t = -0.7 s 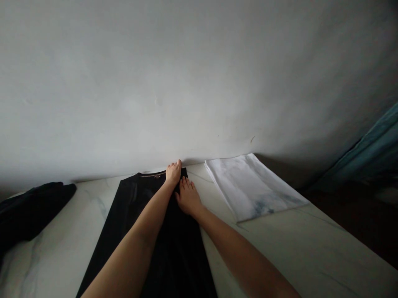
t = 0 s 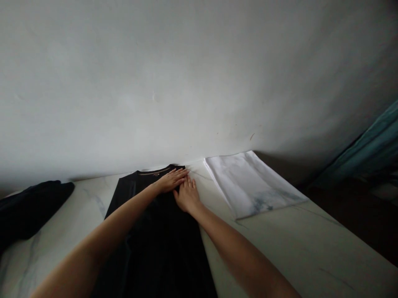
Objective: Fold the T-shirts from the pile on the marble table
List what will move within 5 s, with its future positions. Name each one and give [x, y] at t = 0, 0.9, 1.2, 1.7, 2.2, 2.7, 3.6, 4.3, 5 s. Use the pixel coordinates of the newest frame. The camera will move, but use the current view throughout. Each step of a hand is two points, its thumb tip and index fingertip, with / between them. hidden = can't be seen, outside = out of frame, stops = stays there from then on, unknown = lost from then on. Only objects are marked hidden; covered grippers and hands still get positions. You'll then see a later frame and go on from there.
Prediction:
black T-shirt: [155, 234] [155, 234] outside outside outside outside outside outside outside
left hand: [182, 179]/[189, 174] [156, 262]/[167, 251] [153, 262]/[163, 251] outside outside [160, 267]/[172, 259] [152, 234]/[156, 216] outside [118, 275]/[125, 257]
right hand: [173, 190]/[181, 177] [201, 245]/[194, 244] outside outside unknown

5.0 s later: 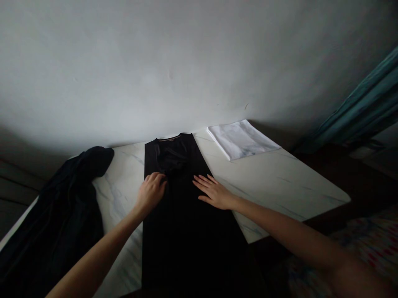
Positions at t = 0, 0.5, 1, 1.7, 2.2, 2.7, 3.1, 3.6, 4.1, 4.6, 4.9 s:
black T-shirt: [183, 211] [183, 211] [183, 211] [183, 211] [183, 211] [183, 211] [179, 185] [178, 182] [181, 187] stops
left hand: [165, 182]/[165, 176] [149, 189]/[145, 195] [148, 192]/[144, 198] [150, 221]/[142, 222] [167, 184]/[164, 172] [158, 159]/[157, 154] [165, 157]/[161, 156] [162, 159]/[161, 159] [176, 154]/[179, 145] [177, 155]/[177, 147] [178, 162]/[180, 156]
right hand: [198, 195]/[193, 181] [204, 169]/[211, 171] [204, 171]/[212, 176] [216, 196]/[223, 196] [189, 171]/[189, 161] [186, 150]/[186, 145] [181, 147]/[181, 142] stops

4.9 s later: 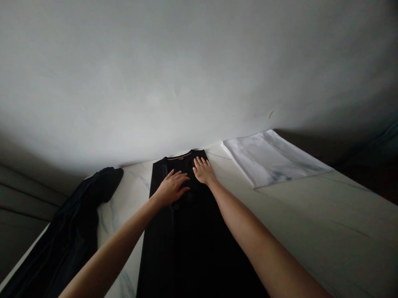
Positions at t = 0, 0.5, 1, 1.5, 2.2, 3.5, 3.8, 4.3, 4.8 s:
black T-shirt: [190, 225] [190, 225] [190, 225] [190, 225] [194, 225] [197, 228] stops
left hand: [187, 188]/[189, 180] [185, 200]/[195, 191] [188, 199]/[195, 192] [188, 204]/[193, 201] [161, 173]/[164, 172] [166, 173]/[171, 166] [173, 182]/[179, 173] [176, 197]/[180, 184] [173, 210]/[177, 199]
right hand: [193, 167]/[195, 159] [193, 167]/[195, 159] [192, 167]/[195, 159] [192, 168]/[195, 159] [185, 167]/[187, 158] [173, 171]/[175, 164] [174, 181]/[179, 170] [180, 195]/[183, 181] [186, 210]/[182, 194]

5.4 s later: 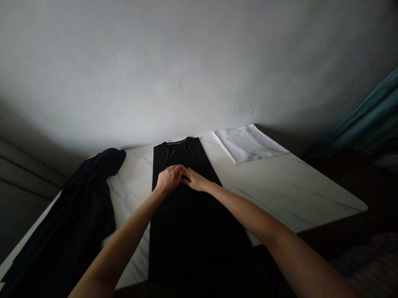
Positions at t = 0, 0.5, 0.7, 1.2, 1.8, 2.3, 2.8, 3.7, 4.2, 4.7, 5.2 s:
black T-shirt: [190, 213] [190, 213] [190, 213] [190, 213] [190, 213] [193, 214] [185, 178] [184, 177] [184, 174] [182, 171] [180, 168]
left hand: [181, 172]/[184, 169] [195, 175]/[200, 166] [196, 175]/[200, 166] [168, 263]/[184, 243] [163, 287]/[182, 286] outside [138, 143]/[143, 147] [157, 145]/[156, 147] [159, 146]/[155, 145] [158, 144]/[155, 144] [157, 143]/[157, 141]
right hand: [181, 179]/[177, 170] [203, 206]/[196, 187] [216, 241]/[201, 215] [247, 250]/[231, 255] [245, 264]/[231, 274] [257, 279]/[230, 261] [206, 137]/[202, 139] [194, 137]/[197, 139] [196, 135]/[198, 140] [197, 138]/[200, 139] [197, 138]/[197, 139]

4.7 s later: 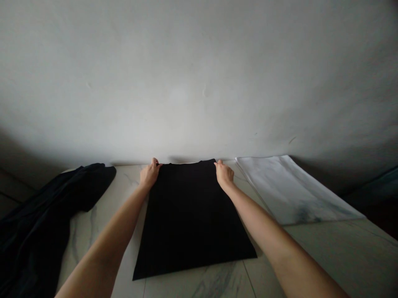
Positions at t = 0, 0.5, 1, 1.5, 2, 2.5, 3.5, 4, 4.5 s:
left hand: [162, 165]/[158, 163] [160, 164]/[161, 161] [180, 180]/[180, 169] [172, 174]/[171, 164] [192, 211]/[188, 195] [159, 243]/[158, 219] [117, 279]/[123, 265] [130, 279]/[135, 269] [141, 272]/[137, 272]
right hand: [216, 164]/[217, 166] [216, 165]/[214, 164] [196, 173]/[201, 164] [199, 170]/[204, 162] [194, 203]/[198, 191] [222, 219]/[227, 202] [266, 245]/[263, 249] unknown

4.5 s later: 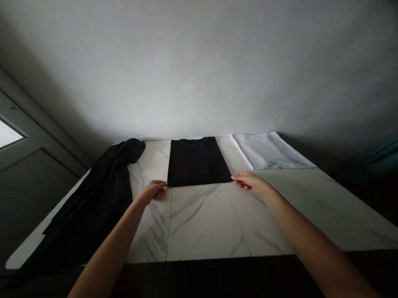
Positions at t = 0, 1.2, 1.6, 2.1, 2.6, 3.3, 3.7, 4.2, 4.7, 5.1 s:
left hand: [170, 182]/[167, 185] [170, 181]/[166, 187] [168, 183]/[164, 189] [190, 190]/[195, 179] [188, 184]/[189, 171] [186, 157]/[185, 149] [181, 146]/[181, 141] [183, 145]/[181, 140] [178, 170]/[175, 162] [166, 188]/[173, 187]

